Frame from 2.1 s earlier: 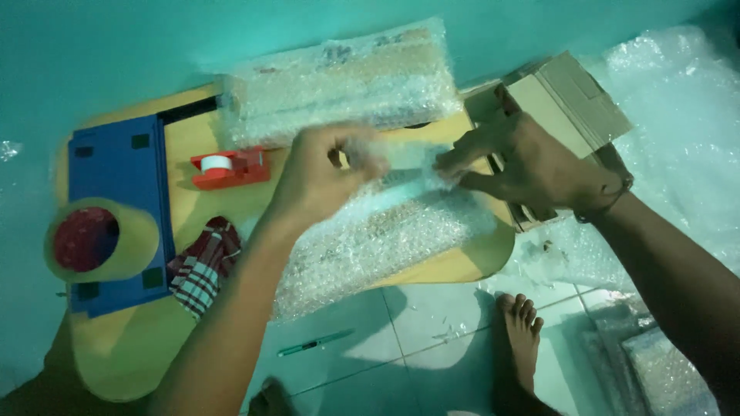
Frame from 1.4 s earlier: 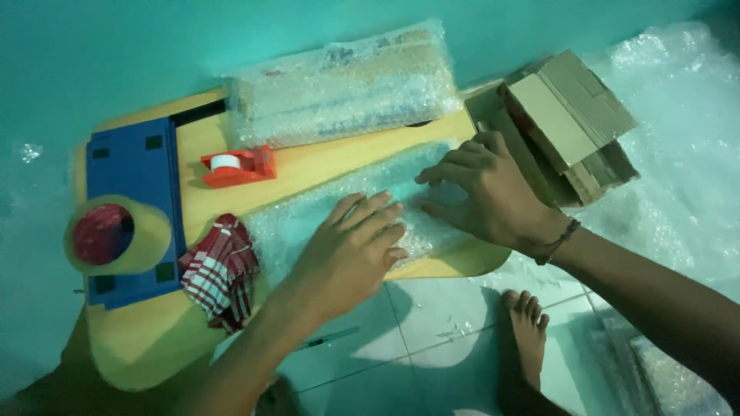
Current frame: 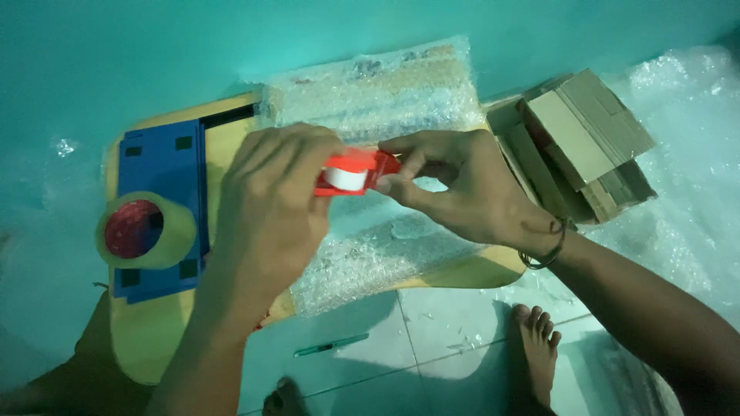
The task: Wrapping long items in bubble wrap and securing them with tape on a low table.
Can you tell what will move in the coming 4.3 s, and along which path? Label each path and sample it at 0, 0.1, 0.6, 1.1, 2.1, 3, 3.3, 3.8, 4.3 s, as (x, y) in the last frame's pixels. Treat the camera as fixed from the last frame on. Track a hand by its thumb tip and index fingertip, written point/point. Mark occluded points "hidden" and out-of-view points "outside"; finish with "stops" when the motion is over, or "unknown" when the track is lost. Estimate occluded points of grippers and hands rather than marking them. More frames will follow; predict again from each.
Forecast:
red tape dispenser: (353, 172) (337, 171) (344, 184) (336, 179) (346, 200) (267, 173) (265, 181) (272, 186) (272, 186)
small strip of clear tape: hidden hidden hidden hidden hidden (434, 164) (430, 187) (417, 205) (423, 209)
left hand: (326, 179)/(343, 149) (313, 186)/(309, 133) (304, 203)/(319, 143) (317, 195)/(310, 144) (318, 220)/(319, 163) (272, 197)/(243, 167) (265, 207)/(238, 168) (407, 220)/(409, 201) (410, 213)/(415, 210)
right hand: (388, 195)/(403, 197) (401, 199)/(427, 203) (416, 220)/(444, 213) (402, 213)/(441, 217) (410, 223)/(448, 227) (444, 167)/(432, 166) (434, 194)/(425, 181) (456, 197)/(411, 197) (474, 193)/(416, 200)

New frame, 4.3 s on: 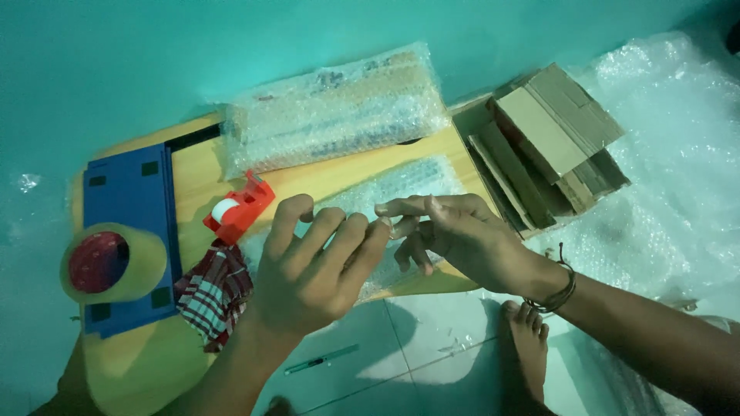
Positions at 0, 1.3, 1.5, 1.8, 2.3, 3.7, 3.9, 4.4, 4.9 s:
bubble-wrapped long package with a pale stripe: (370, 206) (354, 226) (359, 223) (362, 224) (361, 233) (351, 256) stops
red tape dispenser: (239, 209) (239, 209) (239, 209) (239, 209) (239, 209) (248, 191) (322, 224) (361, 233) (344, 233)
small strip of clear tape: (386, 221) (410, 246) (411, 246) (412, 242) hidden hidden hidden hidden hidden
left hand: (374, 225)/(378, 222) (406, 247)/(407, 250) (407, 243)/(409, 253) (419, 266)/(411, 257) (425, 293)/(414, 260) (234, 227)/(214, 178) (293, 255)/(298, 215) (336, 263)/(351, 234) (312, 255)/(310, 217)
right hand: (433, 201)/(381, 212) (418, 256)/(411, 235) (418, 264)/(412, 236) (423, 256)/(412, 232) (453, 216)/(447, 190) (426, 221)/(421, 205) (405, 235)/(394, 186) (387, 257)/(400, 247) (408, 250)/(426, 249)

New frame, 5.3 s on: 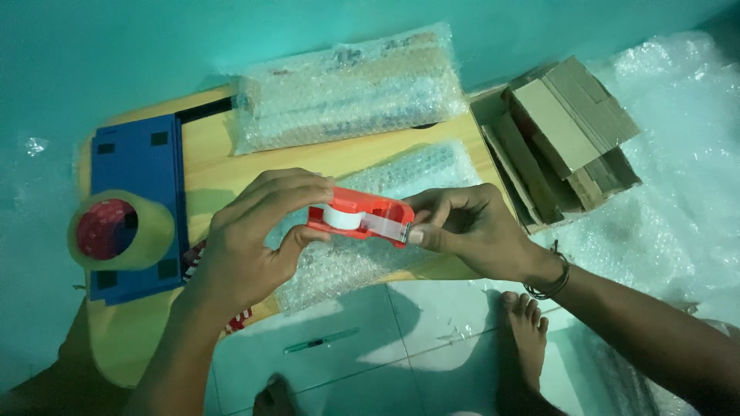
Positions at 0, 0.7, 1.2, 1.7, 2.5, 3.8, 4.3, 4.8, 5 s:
bubble-wrapped long package with a pale stripe: (370, 240) (370, 240) (370, 240) (384, 213) (375, 215) (380, 221) (363, 230) (345, 231) (347, 227)
red tape dispenser: (360, 217) (266, 159) (251, 169) (256, 168) (252, 171) (255, 169) (259, 177) stops
small strip of clear tape: hidden (425, 165) (475, 186) (467, 195) (459, 197) (465, 202) hidden hidden hidden
left hand: (326, 234)/(327, 193) (249, 192)/(233, 156) (237, 200)/(220, 168) (239, 200)/(223, 167) (236, 201)/(222, 170) (238, 201)/(224, 170) (242, 210)/(205, 155) (361, 293)/(342, 223) (361, 290)/(344, 226)
right hand: (418, 244)/(441, 247) (456, 193)/(433, 178) (483, 201)/(471, 190) (479, 208)/(476, 211) (475, 222)/(455, 190) (468, 206)/(485, 194) (467, 205)/(490, 145) (367, 292)/(357, 214) (369, 289)/(358, 215)

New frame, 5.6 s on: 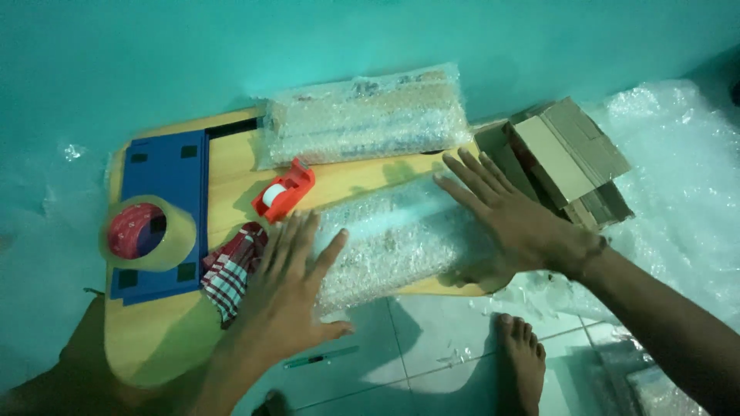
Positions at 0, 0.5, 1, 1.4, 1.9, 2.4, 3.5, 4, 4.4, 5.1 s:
bubble-wrapped long package with a pale stripe: (387, 240) (386, 241) (383, 98) (378, 104) (375, 108) (360, 82) stops
loose bubble wrap sheet: hidden hidden hidden hidden hidden hidden hidden hidden (2, 385) outside
creased brown cardboard piece: hidden hidden hidden hidden hidden hidden (108, 351) (131, 366) outside outside
left hand: (352, 330)/(343, 230) (341, 308)/(332, 205) (311, 155)/(321, 61) (315, 149)/(314, 71) (296, 133)/(293, 101) (233, 128)/(226, 102) (135, 293)/(121, 281) (81, 312)/(87, 309) outside outside
right hand: (463, 287)/(437, 178) (470, 274)/(425, 170) (465, 143)/(434, 16) (449, 135)/(433, 35) (463, 93)/(463, 76) (479, 62)/(465, 62) outside (110, 352)/(105, 339) (11, 323)/outside (56, 324)/(22, 328)

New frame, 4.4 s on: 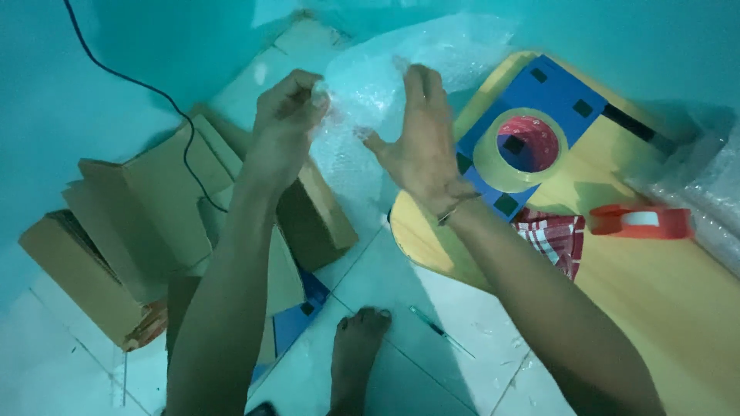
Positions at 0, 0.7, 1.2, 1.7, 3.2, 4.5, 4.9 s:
loose bubble wrap sheet: (387, 81) (348, 44) (301, 36) outside (165, 107) (136, 174) (213, 151)
loose bubble wrap sheet: (350, 179) (327, 134) (323, 156) (343, 165) (445, 74) (383, 105) (427, 196)
left hand: (323, 98)/(330, 94) (202, 4)/outside outside (118, 8)/(131, 50) (371, 375)/(376, 360) (377, 338)/(380, 326) (330, 244)/(334, 227)
right hand: (366, 130)/(398, 58) (390, 163)/(377, 145) (384, 187)/(363, 167) (381, 169)/(373, 147) (514, 59)/(502, 41) (425, 81)/(418, 93) (436, 159)/(427, 64)

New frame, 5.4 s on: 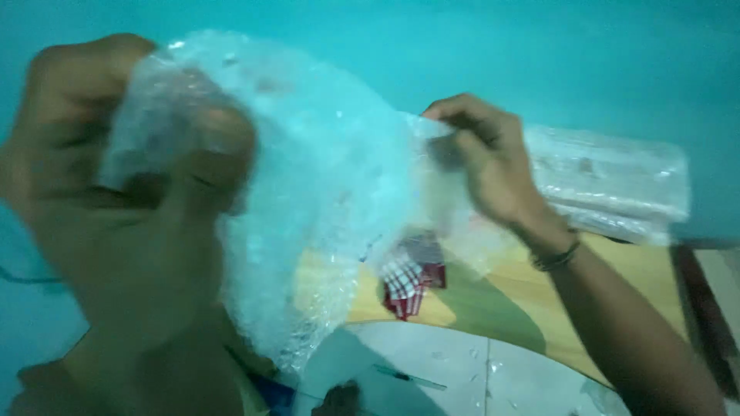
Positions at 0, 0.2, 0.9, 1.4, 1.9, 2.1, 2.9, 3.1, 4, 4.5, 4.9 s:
loose bubble wrap sheet: (318, 179) (407, 202) (645, 159) (679, 187) (700, 284) (739, 293) (656, 300) (665, 307) (632, 325) (643, 340) (667, 361)
left hand: (241, 136)/(185, 85) (322, 104)/(285, 58) outside (578, 110)/(579, 76) (584, 201)/(577, 159) (714, 265)/(730, 186) (631, 227)/(646, 209) (645, 247)/(673, 225) (616, 240)/(655, 236) (646, 265)/(680, 267) (633, 299)/(658, 305)
right hand: (447, 151)/(420, 120) (521, 254)/(523, 101) (683, 240)/(715, 216) outside outside outside outside (706, 295)/(738, 233) (656, 290)/(663, 276) (659, 309)/(670, 291) (691, 337)/(702, 314)

